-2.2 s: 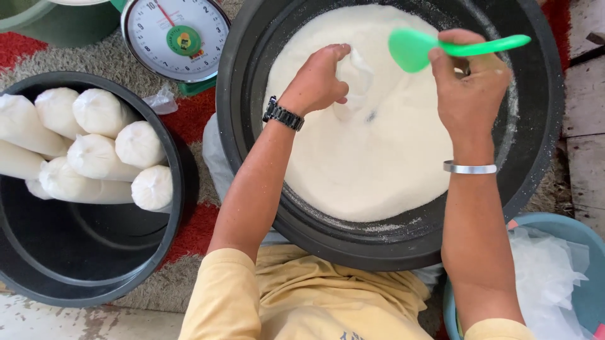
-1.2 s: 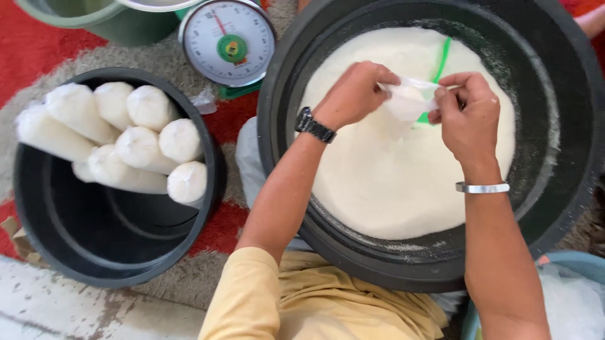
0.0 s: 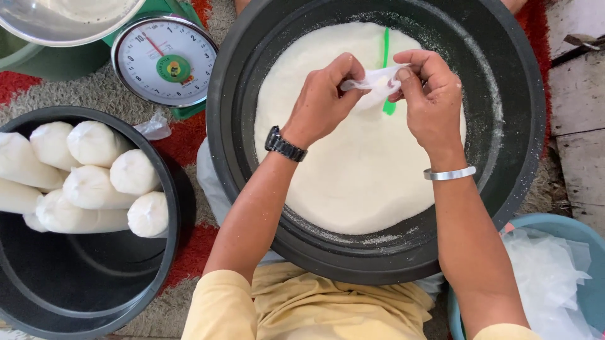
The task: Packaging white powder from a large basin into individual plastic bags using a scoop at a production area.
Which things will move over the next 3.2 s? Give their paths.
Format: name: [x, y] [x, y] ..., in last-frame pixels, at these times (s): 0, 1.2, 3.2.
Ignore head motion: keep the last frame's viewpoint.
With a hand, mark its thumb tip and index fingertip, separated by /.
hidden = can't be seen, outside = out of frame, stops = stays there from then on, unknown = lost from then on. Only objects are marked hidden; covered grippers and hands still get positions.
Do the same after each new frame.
clear plastic bag of white powder: [374, 90] [388, 114] hidden
left hand: [364, 91]/[357, 84] [389, 88]/[391, 66] [403, 136]/[402, 129]
right hand: [401, 74]/[396, 61] [411, 80]/[399, 79] unknown

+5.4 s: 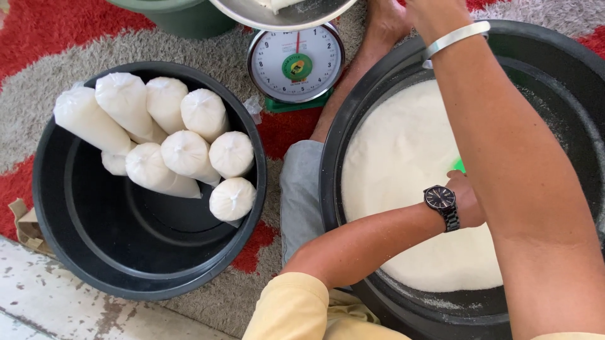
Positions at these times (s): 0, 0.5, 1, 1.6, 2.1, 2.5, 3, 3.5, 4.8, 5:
clear plastic bag of white powder: [282, 5] [388, 62] [542, 145] [575, 178] [524, 178] [484, 191] [491, 186] [486, 181] [491, 183] [496, 186]
left hand: [488, 209]/[475, 201] [478, 208]/[481, 204] [442, 136]/[435, 121] [440, 193]/[424, 152] [444, 160]/[455, 141] [482, 172]/[491, 175] [489, 166]/[489, 167] [475, 158]/[472, 160] [481, 172]/[483, 169] [486, 176]/[486, 172]

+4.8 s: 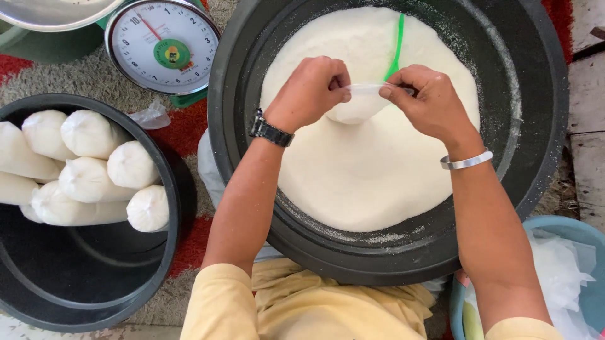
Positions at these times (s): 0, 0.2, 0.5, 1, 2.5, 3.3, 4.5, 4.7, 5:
left hand: [343, 97]/[342, 93] [346, 98]/[342, 95] [344, 97]/[339, 95] [351, 91]/[366, 68] [348, 81]/[344, 94] [347, 87]/[348, 96] [350, 95]/[357, 94] [345, 91]/[350, 98] [353, 95]/[355, 90]
right hand: [385, 92]/[387, 91] [387, 93]/[389, 74] [373, 91]/[376, 95] [373, 86]/[369, 95] [369, 88]/[368, 99] [368, 94]/[366, 92] [379, 82]/[380, 76] [370, 95]/[369, 98] [370, 90]/[371, 98]

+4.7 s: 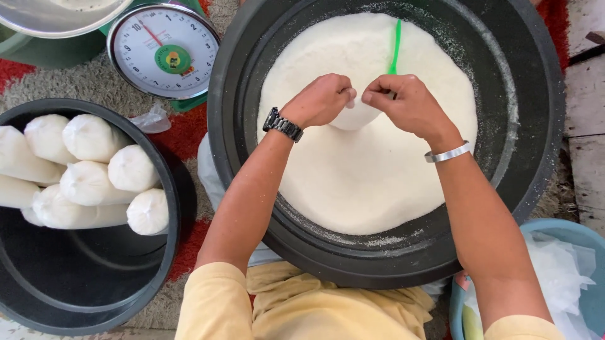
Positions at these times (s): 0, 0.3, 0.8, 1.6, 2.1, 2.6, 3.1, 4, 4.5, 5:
right hand: [369, 98]/[369, 101] [370, 93]/[370, 101] [365, 102]/[363, 97] [366, 106]/[362, 102] [368, 102]/[365, 102] [365, 102]/[361, 101] [365, 107]/[361, 102] stops

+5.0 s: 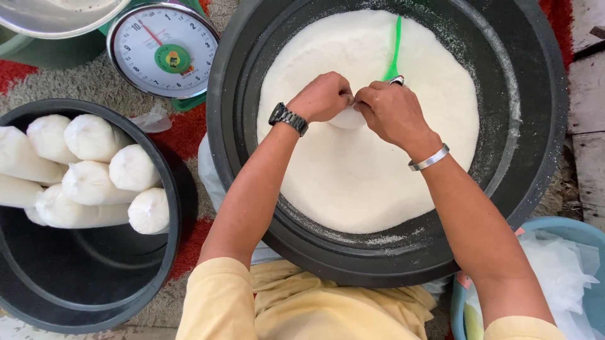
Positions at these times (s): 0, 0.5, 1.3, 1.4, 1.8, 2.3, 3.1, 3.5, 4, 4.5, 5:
left hand: [344, 97]/[346, 103] [349, 104]/[349, 102] [345, 98]/[342, 88] [344, 99]/[342, 90] [350, 103]/[339, 103] [343, 116]/[342, 119] [347, 108]/[351, 94] [358, 100]/[355, 100] [354, 96]/[356, 97] stops
right hand: [362, 105]/[359, 103] [364, 111]/[371, 109] [368, 87]/[364, 98] [366, 81]/[362, 91] [357, 90]/[353, 95] [356, 96]/[350, 98] [360, 105]/[356, 110] [372, 97]/[371, 100] [366, 96]/[365, 91] [368, 94]/[363, 96] [366, 97]/[360, 100]

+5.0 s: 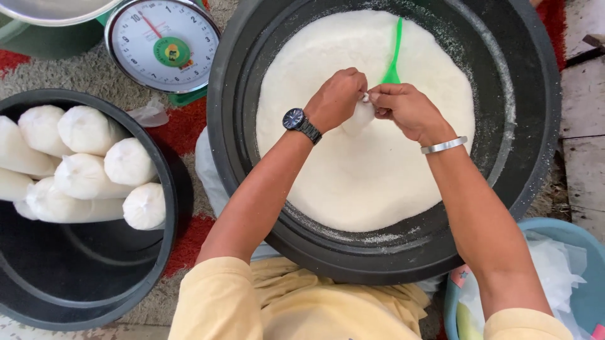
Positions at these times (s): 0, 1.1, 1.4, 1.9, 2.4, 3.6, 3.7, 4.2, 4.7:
left hand: [358, 92]/[358, 93] [342, 93]/[339, 104] [341, 93]/[337, 105] [367, 99]/[366, 109] [361, 87]/[360, 96] [353, 95]/[357, 93] [352, 96]/[355, 93] [351, 100]/[349, 102] [363, 131]/[368, 81]

